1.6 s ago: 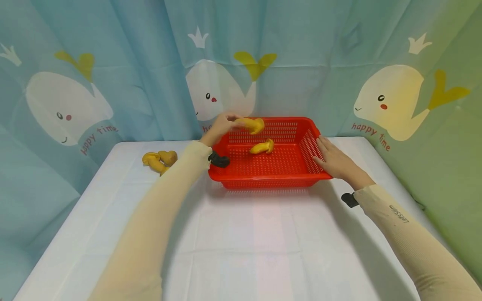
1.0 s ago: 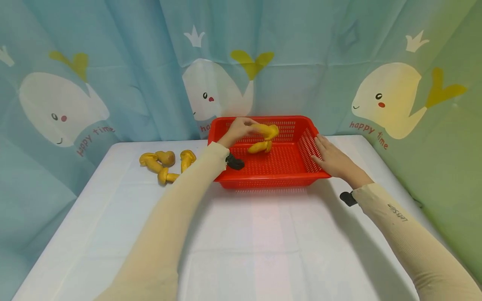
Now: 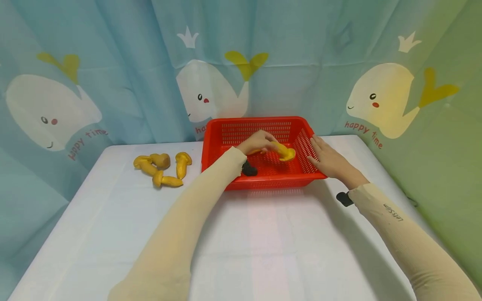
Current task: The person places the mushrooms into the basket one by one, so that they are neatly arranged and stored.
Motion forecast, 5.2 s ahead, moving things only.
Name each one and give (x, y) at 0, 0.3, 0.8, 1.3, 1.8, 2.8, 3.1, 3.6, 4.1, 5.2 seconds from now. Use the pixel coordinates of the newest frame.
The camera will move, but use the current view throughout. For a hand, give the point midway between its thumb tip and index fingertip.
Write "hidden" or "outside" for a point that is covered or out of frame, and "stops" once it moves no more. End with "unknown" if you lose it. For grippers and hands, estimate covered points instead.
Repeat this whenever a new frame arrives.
yellow mushroom: (283, 151) (286, 154) (287, 154) (287, 155) (288, 157) (287, 160) stops
left hand: (279, 147) (282, 150) (284, 151) (284, 152) (280, 157) (281, 161) (282, 163) (283, 161) (284, 156) (269, 149)

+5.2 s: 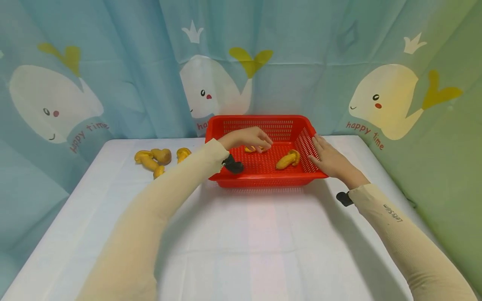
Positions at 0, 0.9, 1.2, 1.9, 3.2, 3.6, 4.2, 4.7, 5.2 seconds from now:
yellow mushroom: (159, 172) (159, 172) (159, 172) (159, 172) (159, 172) (159, 172) (170, 176) (166, 178) (159, 181)
left hand: (271, 147) (240, 141) (222, 137) (190, 145) (170, 172) (167, 177) (162, 183) (156, 182) (148, 181)

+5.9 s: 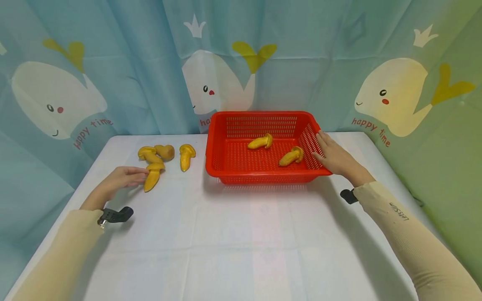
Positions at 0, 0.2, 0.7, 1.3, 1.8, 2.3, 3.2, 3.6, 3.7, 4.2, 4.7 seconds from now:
yellow mushroom: (154, 176) (155, 176) (154, 176) (158, 176) (159, 176) (162, 176) (158, 171) (159, 170) (159, 169) stops
left hand: (146, 174) (148, 173) (147, 175) (153, 179) (154, 182) (155, 184) (150, 173) (151, 172) stops

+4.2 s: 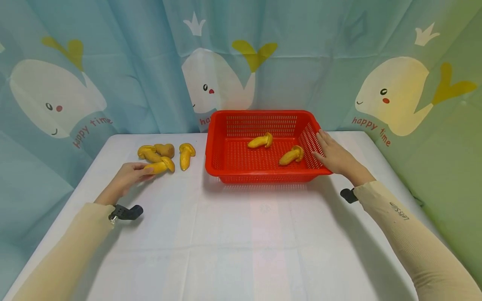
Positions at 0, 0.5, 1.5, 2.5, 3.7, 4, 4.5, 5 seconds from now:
yellow mushroom: (160, 166) (159, 165) (158, 152) (164, 136) (209, 120) (223, 115) (244, 109) (263, 108)
left hand: (151, 169) (149, 168) (149, 153) (158, 138) (200, 121) (213, 116) (236, 110) (256, 109)

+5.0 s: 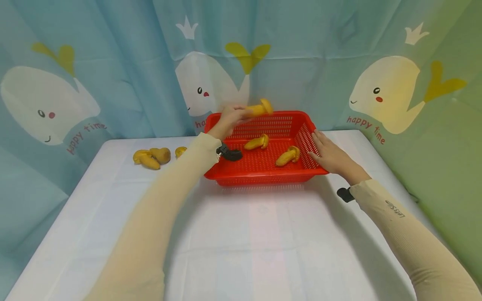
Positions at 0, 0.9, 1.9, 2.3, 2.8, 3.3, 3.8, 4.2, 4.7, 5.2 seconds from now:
yellow mushroom: (258, 110) (279, 127) (280, 141) (280, 142) (279, 145) (278, 146) (283, 144) (282, 144) stops
yellow mushroom: (257, 142) (257, 142) hidden hidden hidden hidden hidden (260, 152) (259, 146) (259, 146)
left hand: (251, 110) (273, 126) (277, 139) (275, 142) (272, 146) (272, 149) (276, 146) (276, 145) (274, 141) (270, 136)

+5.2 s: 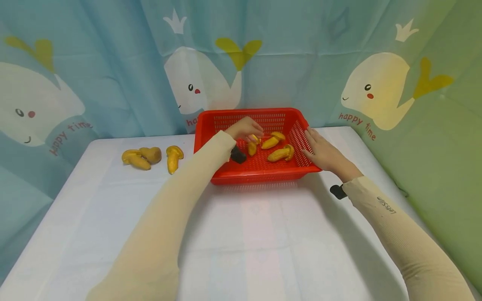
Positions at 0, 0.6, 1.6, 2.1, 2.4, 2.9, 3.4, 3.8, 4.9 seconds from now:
left hand: (263, 133) (255, 125) (207, 112) (184, 120) (174, 128) (167, 140) (165, 150) (165, 151) (164, 153)

